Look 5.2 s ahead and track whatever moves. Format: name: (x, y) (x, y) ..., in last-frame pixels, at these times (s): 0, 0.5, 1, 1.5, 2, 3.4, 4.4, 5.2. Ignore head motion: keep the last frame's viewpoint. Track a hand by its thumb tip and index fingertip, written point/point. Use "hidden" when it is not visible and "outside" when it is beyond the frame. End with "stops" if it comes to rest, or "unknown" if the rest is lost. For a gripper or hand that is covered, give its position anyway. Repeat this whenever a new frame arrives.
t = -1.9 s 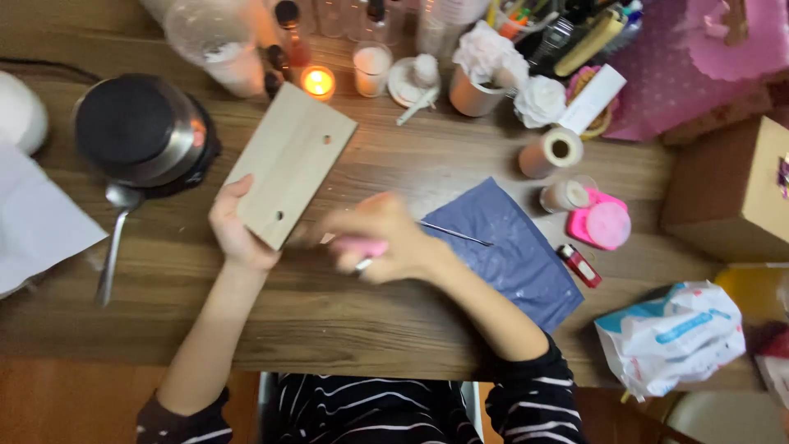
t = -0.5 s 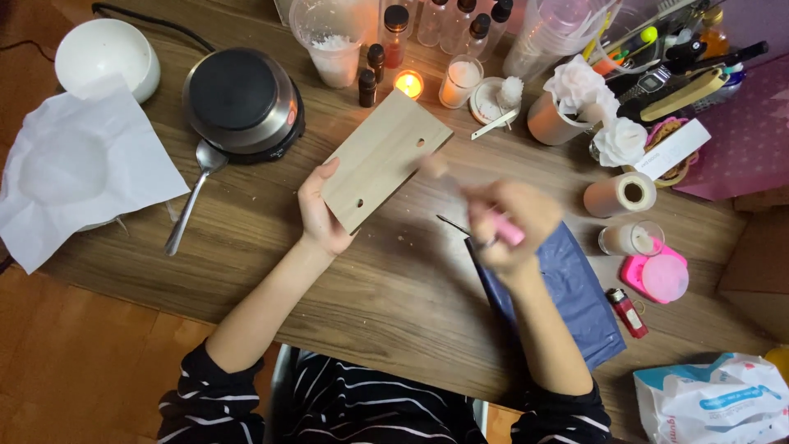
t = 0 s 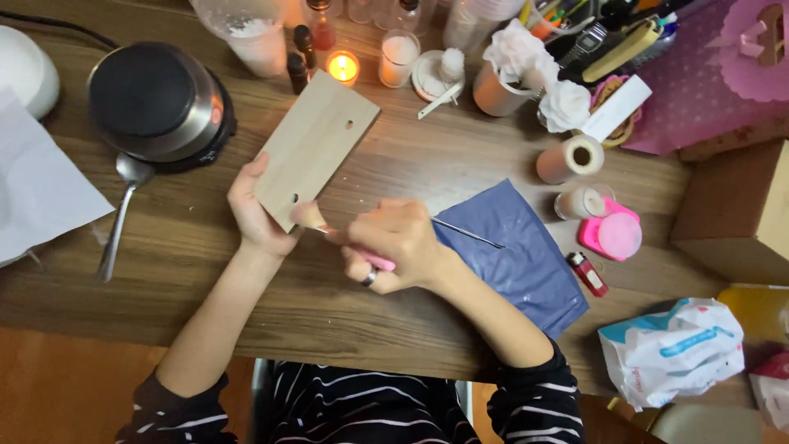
light wooden board with two holes: (313, 148) (315, 146) (324, 146) (367, 193) (372, 209) (340, 142) stops
pink-handled makeup brush: (348, 242) (347, 230) (463, 141) (479, 115) (488, 124) (346, 265) (416, 184) (477, 160)
left hand: (262, 157)/(285, 146) (271, 144)/(299, 137) (306, 180)/(307, 142) (352, 222)/(371, 199) (347, 238)/(364, 232) (338, 215)/(343, 148) (329, 184)/(345, 155) (323, 181)/(349, 154)
right hand: (345, 252)/(342, 248) (340, 250)/(351, 243) (460, 146)/(454, 135) (482, 104)/(468, 118) (484, 114)/(467, 124) (337, 281)/(356, 273) (410, 200)/(426, 205) (489, 125)/(451, 139)

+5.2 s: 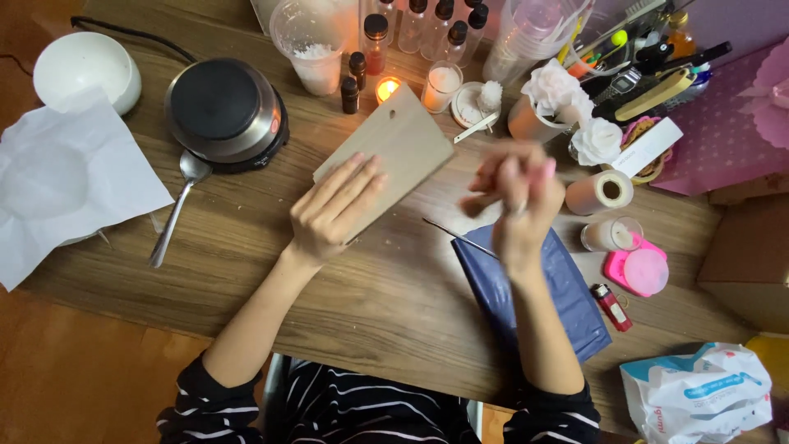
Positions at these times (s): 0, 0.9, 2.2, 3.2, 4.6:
light wooden board with two holes: (385, 160) (377, 229) (348, 196) (357, 203) (354, 194)
pink-handled makeup brush: (508, 187) (465, 188) (412, 227) (429, 183) (371, 257)
left hand: (363, 196)/(388, 173) (340, 210)/(381, 202) (302, 167)/(355, 143) (308, 178)/(356, 157) (306, 183)/(363, 172)
right hand: (523, 157)/(484, 166) (426, 164)/(413, 168) (401, 238)/(417, 244) (421, 193)/(406, 189) (367, 265)/(365, 267)

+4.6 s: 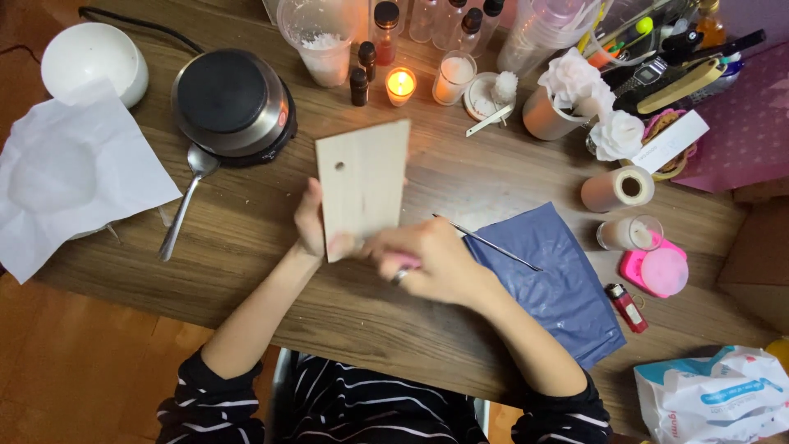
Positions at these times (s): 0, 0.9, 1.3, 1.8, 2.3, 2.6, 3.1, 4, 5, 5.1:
light wooden board with two holes: (362, 187) (361, 190) (368, 194) (355, 199) (348, 192) (335, 186) (325, 209) (333, 164) (373, 185) (372, 186)
pink-handled makeup brush: (380, 254) (416, 218) (385, 267) (378, 282) (389, 285) (477, 231) (488, 208) stops
white paper sheet: (76, 176) (76, 176) (76, 176) (76, 176) (76, 176) (76, 176) (76, 176) (100, 181) (213, 95) (230, 101)
left hand: (314, 176)/(372, 165) (299, 169)/(376, 155) (313, 175)/(381, 158) (327, 198)/(362, 127) (325, 195)/(342, 114) (272, 151)/(331, 118) (269, 183)/(347, 158) (92, 247)/(78, 218) (267, 128)/(266, 128) (286, 131)/(281, 126)
right hand: (375, 261)/(374, 263) (411, 219)/(396, 219) (376, 271)/(395, 280) (364, 295)/(372, 292) (378, 293)/(401, 301) (475, 233)/(462, 211) (390, 239)/(394, 172) (394, 157)/(318, 141) (436, 171)/(357, 170) (432, 174)/(360, 170)

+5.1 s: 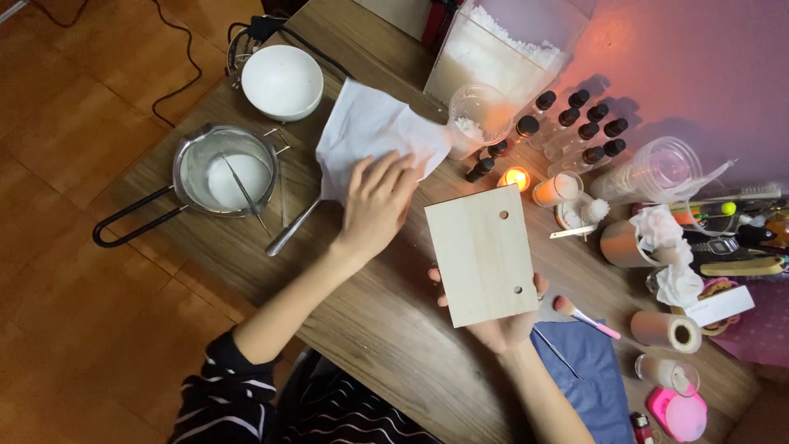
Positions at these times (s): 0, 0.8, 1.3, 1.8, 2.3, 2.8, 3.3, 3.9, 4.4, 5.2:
light wooden board with two holes: (482, 257) (476, 260) (479, 256) (491, 224) (474, 189) (388, 152) stops
left hand: (416, 183)/(415, 177) (357, 121)/(338, 89) (359, 84)/(358, 63) (427, 195)/(406, 137) (400, 161)/(371, 105) (355, 144)/(362, 124) (359, 153)/(355, 126) (375, 165)/(367, 129) (371, 223)/(324, 164) (407, 206)/(351, 162)
right hand: (539, 267)/(475, 240) (534, 267)/(471, 245) (536, 277)/(467, 237) (552, 239)/(489, 197) (492, 225)/(472, 170) (384, 199)/(392, 142) (339, 143)/(337, 93) (344, 145)/(336, 93) (327, 153)/(335, 95) (334, 153)/(338, 95)

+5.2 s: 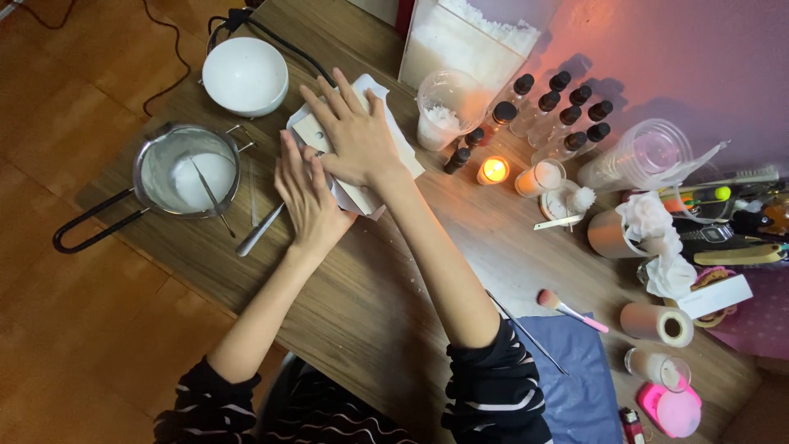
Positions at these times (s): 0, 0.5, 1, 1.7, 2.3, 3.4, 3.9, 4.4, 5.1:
light wooden board with two holes: (357, 148) (358, 149) (357, 150) (359, 147) (358, 137) (361, 153) (339, 146) (357, 141) (361, 168)
left hand: (384, 201)/(311, 158) (368, 201)/(310, 152) (373, 200)/(312, 150) (330, 194)/(316, 175) (328, 198)/(335, 200) (329, 196)/(324, 189) (324, 188)/(320, 198) (323, 188)/(323, 194) (330, 193)/(324, 200)
right hand: (299, 149)/(302, 88) (297, 148)/(303, 88) (297, 148)/(302, 88) (295, 136)/(306, 81) (302, 112)/(313, 66) (295, 139)/(304, 85) (278, 134)/(282, 82) (297, 126)/(306, 72) (297, 160)/(303, 102)

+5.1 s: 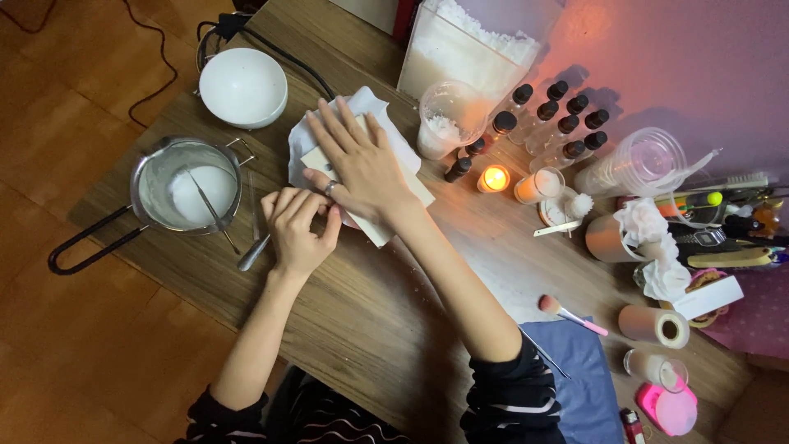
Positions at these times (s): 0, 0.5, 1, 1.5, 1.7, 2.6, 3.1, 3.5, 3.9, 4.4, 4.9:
light wooden board with two holes: (366, 180) (359, 143) (378, 166) (340, 152) (359, 132) (363, 146) (368, 163) (380, 159) (379, 179) (380, 175) (370, 177)
right hand: (302, 173)/(307, 114) (292, 129)/(305, 71) (319, 148)/(330, 94) (283, 139)/(284, 85) (298, 111)/(305, 60) (306, 125)/(306, 76) (316, 140)/(313, 96) (329, 135)/(331, 89) (324, 165)/(320, 116) (326, 161)/(323, 114) (315, 166)/(308, 117)

